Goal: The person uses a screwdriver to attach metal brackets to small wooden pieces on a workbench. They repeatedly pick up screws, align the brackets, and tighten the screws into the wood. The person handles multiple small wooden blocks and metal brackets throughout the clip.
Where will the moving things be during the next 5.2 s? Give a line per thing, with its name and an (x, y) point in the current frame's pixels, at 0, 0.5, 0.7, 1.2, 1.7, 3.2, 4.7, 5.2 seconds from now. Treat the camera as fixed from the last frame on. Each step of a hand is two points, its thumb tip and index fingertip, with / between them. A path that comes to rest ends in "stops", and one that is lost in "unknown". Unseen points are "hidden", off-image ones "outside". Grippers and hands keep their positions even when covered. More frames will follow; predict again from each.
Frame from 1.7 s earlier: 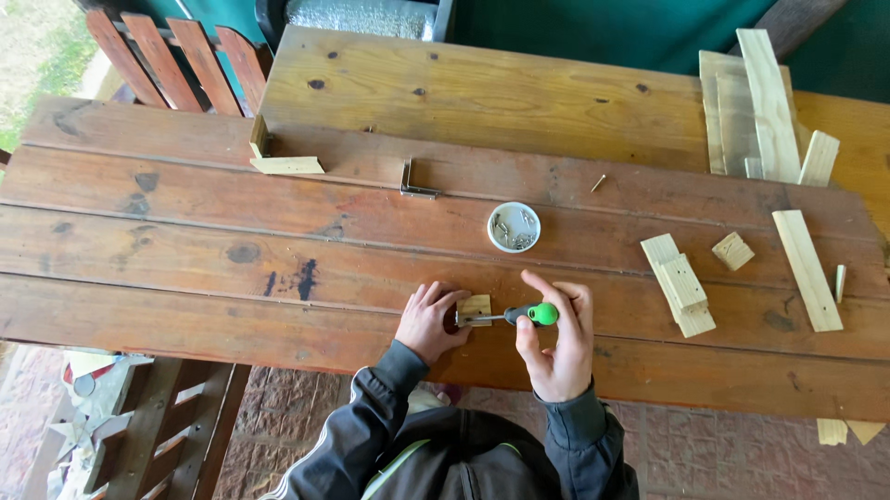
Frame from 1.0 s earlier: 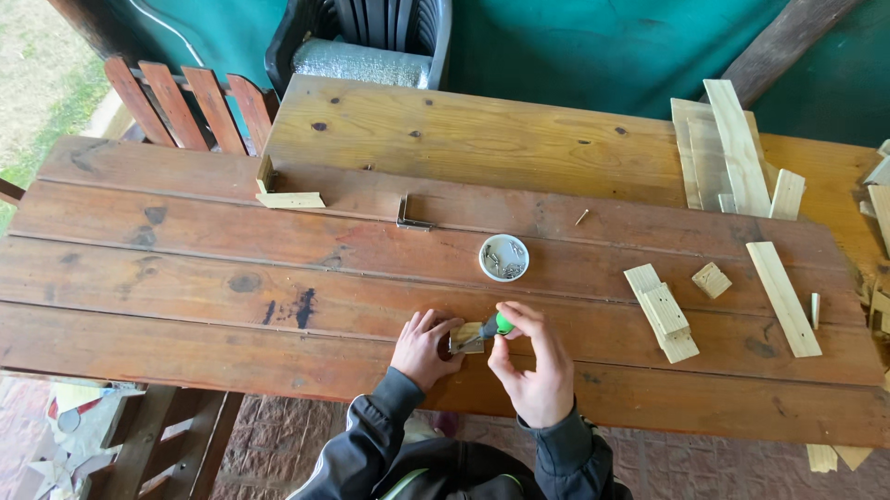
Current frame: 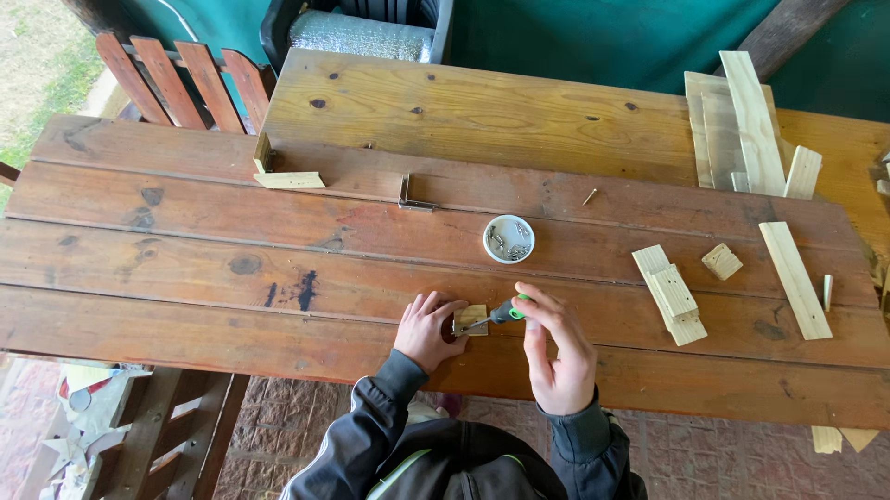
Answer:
right hand: (534, 321)/(517, 303) (513, 318)/(525, 303) (497, 322)/(521, 307) (524, 318)/(530, 290) (490, 320)/(523, 296) (534, 317)/(535, 292) (519, 326)/(509, 292) (502, 317)/(520, 283)

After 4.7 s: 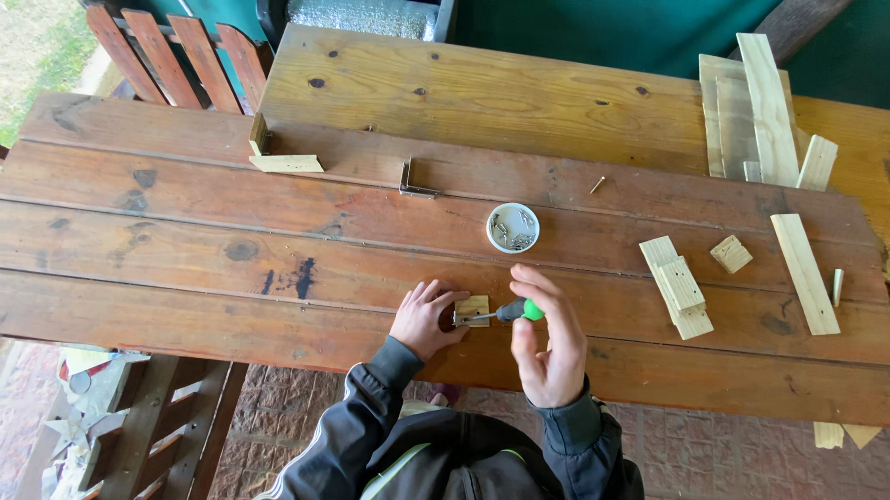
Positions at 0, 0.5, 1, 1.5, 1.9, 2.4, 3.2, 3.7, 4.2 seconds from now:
green and black screwdriver: (506, 312) (547, 301) hidden (474, 259) (464, 262) (493, 252) (489, 282) (485, 285) (484, 291)
left hand: (465, 332)/(468, 294) (465, 333)/(466, 296) (464, 334)/(455, 312) stops
right hand: (523, 320)/(513, 284) (505, 309)/(525, 275) (493, 308)/(513, 287) (512, 305)/(509, 281) (507, 299)/(524, 280) (507, 311)/(528, 286) (508, 298)/(514, 265) (541, 306)/(542, 273) (527, 305)/(549, 283)

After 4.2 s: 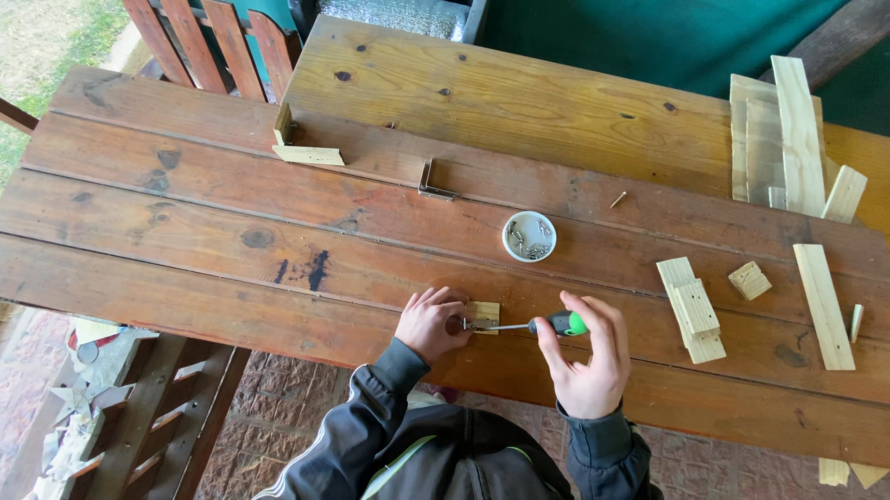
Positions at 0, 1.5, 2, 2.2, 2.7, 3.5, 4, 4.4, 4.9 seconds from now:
green and black screwdriver: (537, 326) (604, 330) (578, 345) (571, 340) (596, 338) stops
small metal screw: hidden (473, 327) (473, 327) (473, 327) (474, 325) (513, 309) (546, 233) hidden hidden
right hand: (541, 318)/(566, 298) (624, 347)/(636, 331) (586, 368)/(590, 350) (558, 344)/(564, 333) (471, 330)/(484, 328) (515, 316)/(518, 312) (544, 236)/(547, 234) (540, 245)/(538, 236) (501, 300)/(493, 287)

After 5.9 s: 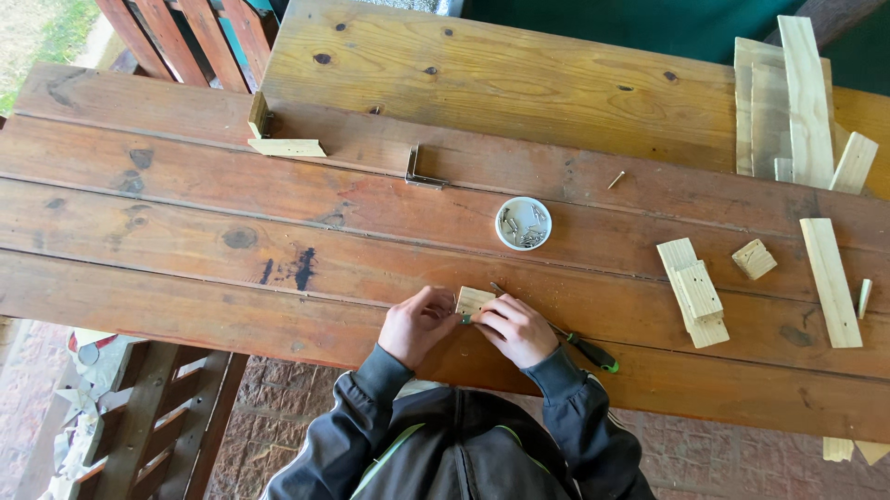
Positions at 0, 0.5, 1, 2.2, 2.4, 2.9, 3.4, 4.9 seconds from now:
small square wooden block: (474, 303) (474, 307) (474, 307) (474, 307) (474, 307) (587, 296) (709, 300) (702, 295)
metal L-bracket: (464, 319) (418, 242) (405, 179) (406, 189) stops
left hand: (458, 319)/(452, 304) (427, 248)/(412, 225) (398, 197)/(377, 155) (436, 301)/(437, 274) (447, 333)/(443, 306) (440, 319)/(441, 302) (440, 322)/(442, 303) (268, 141)/(239, 120)
right hand: (477, 324)/(478, 324) (445, 246)/(441, 242) (420, 196)/(426, 189) (478, 328)/(474, 273) (480, 328)/(483, 287) (585, 324)/(608, 305) (694, 313)/(724, 298) (610, 349)/(627, 331)

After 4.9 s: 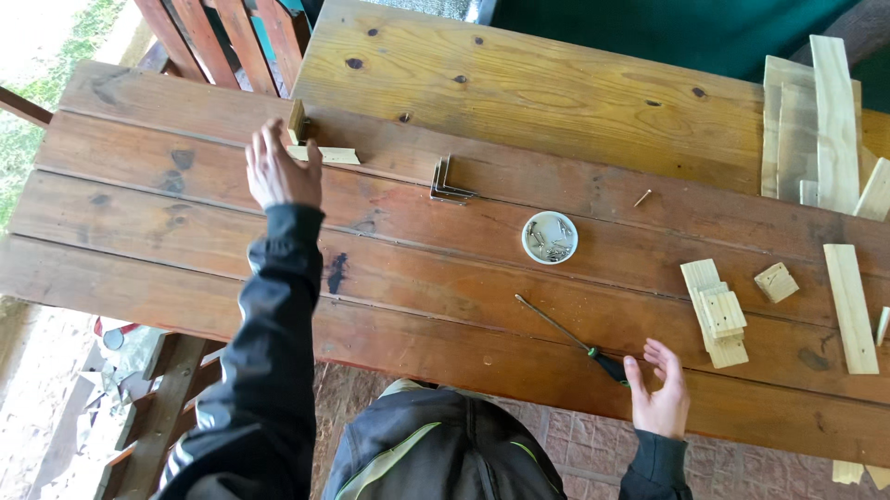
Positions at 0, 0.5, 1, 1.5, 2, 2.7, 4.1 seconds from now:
green and black screwdriver: (592, 353) (592, 353) (592, 353) (592, 353) (592, 353) (593, 351) (615, 319)
L-shaped wooden assembly with bracket: (311, 149) (315, 149) (320, 168) (323, 174) (370, 201) (470, 307) (478, 308)
left hand: (308, 142)/(281, 122) (310, 130)/(276, 116) (298, 149)/(293, 148) (304, 164)/(298, 172) (352, 191)/(347, 189) (461, 291)/(454, 286) (466, 336)/(470, 285)
right hand: (630, 360)/(647, 342) (632, 380)/(654, 361) (636, 369)/(656, 353) (612, 372)/(634, 350) (605, 378)/(624, 355) (596, 372)/(615, 352) (642, 328)/(669, 319)

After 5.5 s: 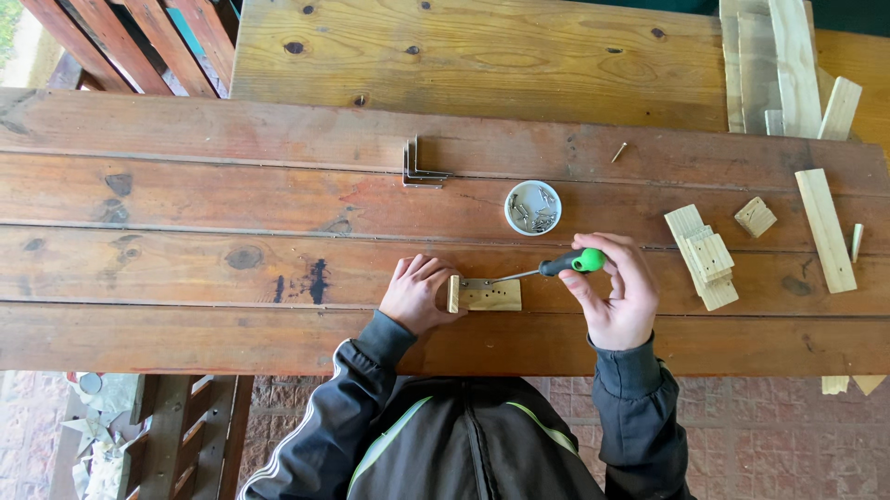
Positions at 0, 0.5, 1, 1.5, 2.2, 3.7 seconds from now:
green and black screwdriver: (545, 269) (543, 282) (539, 288) (546, 297) (552, 281) (532, 298)
right hand: (563, 268)/(583, 238) (553, 286)/(581, 253) (555, 295)/(580, 266) (577, 306)/(616, 266) (559, 261)/(609, 252) (549, 295)/(575, 280)

